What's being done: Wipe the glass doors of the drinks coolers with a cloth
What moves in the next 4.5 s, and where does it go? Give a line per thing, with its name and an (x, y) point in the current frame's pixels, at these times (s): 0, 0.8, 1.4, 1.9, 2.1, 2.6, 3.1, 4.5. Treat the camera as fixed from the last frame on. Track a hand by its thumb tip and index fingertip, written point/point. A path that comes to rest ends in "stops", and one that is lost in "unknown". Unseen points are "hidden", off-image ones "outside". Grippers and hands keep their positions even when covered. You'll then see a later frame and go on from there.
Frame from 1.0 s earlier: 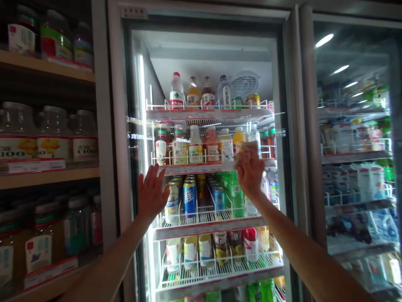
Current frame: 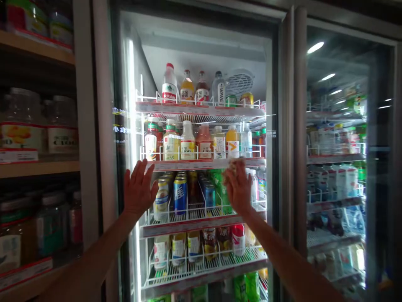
crumpled beige cloth: (225, 155) (222, 142) (198, 169) (204, 177) (242, 164) (259, 174) (261, 186) (221, 179)
left hand: (158, 180)/(153, 164) (157, 181)/(154, 164) (157, 181)/(154, 165) (167, 182)/(165, 166) (186, 187)/(188, 172) stops

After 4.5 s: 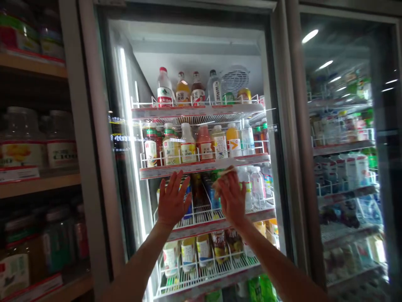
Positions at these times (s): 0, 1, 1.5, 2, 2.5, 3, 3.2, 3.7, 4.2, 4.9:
crumpled beige cloth: (225, 180) (175, 142) (193, 145) (227, 142) (214, 164) (185, 201) (203, 170) (176, 184) (211, 187) (231, 221)
left hand: (191, 192)/(191, 177) (160, 170)/(151, 153) (159, 169)/(150, 153) (160, 169)/(152, 153) (162, 169)/(152, 153) (161, 172)/(154, 156) (157, 208)/(152, 190) (141, 223)/(137, 207) (170, 223)/(169, 208) (187, 221)/(185, 206)
right hand: (223, 193)/(219, 181) (176, 155)/(167, 145) (195, 155)/(187, 148) (227, 154)/(221, 144) (216, 174)/(210, 165) (191, 212)/(181, 204) (198, 186)/(193, 174) (174, 204)/(167, 193) (210, 205)/(204, 194) (233, 228)/(223, 219)

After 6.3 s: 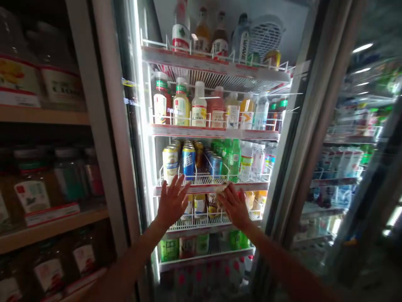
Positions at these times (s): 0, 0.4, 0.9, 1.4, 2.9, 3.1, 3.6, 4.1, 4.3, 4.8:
crumpled beige cloth: (224, 192) (188, 210) (167, 199) (170, 160) (221, 162) (228, 159) (251, 154) (273, 162) (265, 200) (245, 192)
left hand: (187, 195)/(191, 182) (158, 207)/(162, 193) (148, 209)/(150, 193) (156, 199)/(155, 182) (178, 157)/(174, 139) (179, 157)/(174, 139) (179, 158)/(174, 140) (179, 169)/(176, 153) (180, 174)/(177, 159) (178, 190)/(177, 177)
right hand: (222, 202)/(215, 193) (188, 220)/(180, 216) (168, 208)/(156, 202) (170, 174)/(159, 163) (222, 172)/(215, 161) (229, 169)/(224, 157) (243, 168)/(243, 156) (264, 174)/(268, 161) (262, 200)/(264, 188) unknown

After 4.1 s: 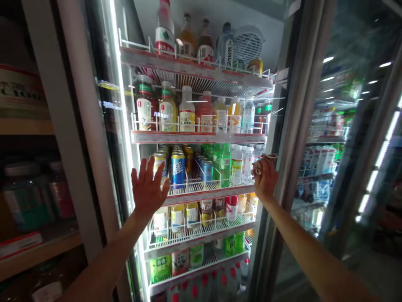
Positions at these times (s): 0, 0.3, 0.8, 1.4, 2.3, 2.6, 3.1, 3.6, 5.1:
crumpled beige cloth: (263, 165) (258, 204) (239, 198) (215, 190) (177, 196) (185, 191) (190, 175) (188, 153) (137, 123)
left hand: (168, 179)/(165, 163) (170, 185)/(166, 170) (168, 203)/(166, 189) (162, 225)/(165, 208) (177, 229)/(170, 209) (191, 199)/(182, 185) (191, 185)/(186, 168) (187, 160)/(193, 148) (165, 141)/(164, 124)
right hand: (256, 178)/(259, 165) (255, 204)/(257, 192) unknown

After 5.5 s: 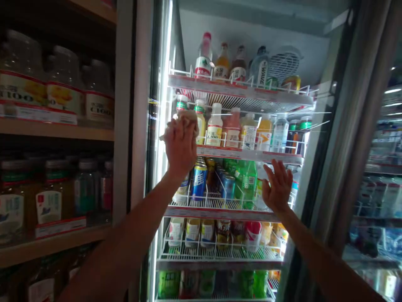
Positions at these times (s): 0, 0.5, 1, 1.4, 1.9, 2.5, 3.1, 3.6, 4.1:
crumpled beige cloth: (182, 126) (225, 198) (210, 202) (213, 213) (194, 181) (193, 181) (194, 187) (196, 184) (161, 194)
left hand: (200, 145)/(201, 129) (220, 209)/(234, 201) (210, 221)/(218, 215) (215, 229)/(220, 219) (197, 200)/(201, 188) (196, 200)/(205, 188) (193, 201)/(204, 191) (194, 203)/(205, 193) (182, 209)/(184, 195)
right hand: (263, 179)/(263, 165) (269, 189)/(273, 173) (270, 192)/(271, 176) (274, 197)/(278, 177) (272, 195)/(279, 178) (272, 195)/(280, 178) (270, 195)/(277, 178) (269, 196)/(276, 179) (267, 199)/(275, 185)

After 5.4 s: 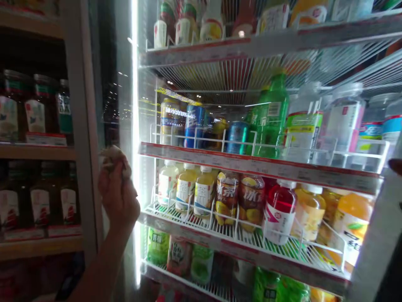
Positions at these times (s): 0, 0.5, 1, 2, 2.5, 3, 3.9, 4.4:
crumpled beige cloth: hidden hidden (264, 272) (289, 258) (240, 239) (159, 232) (168, 247) (180, 248)

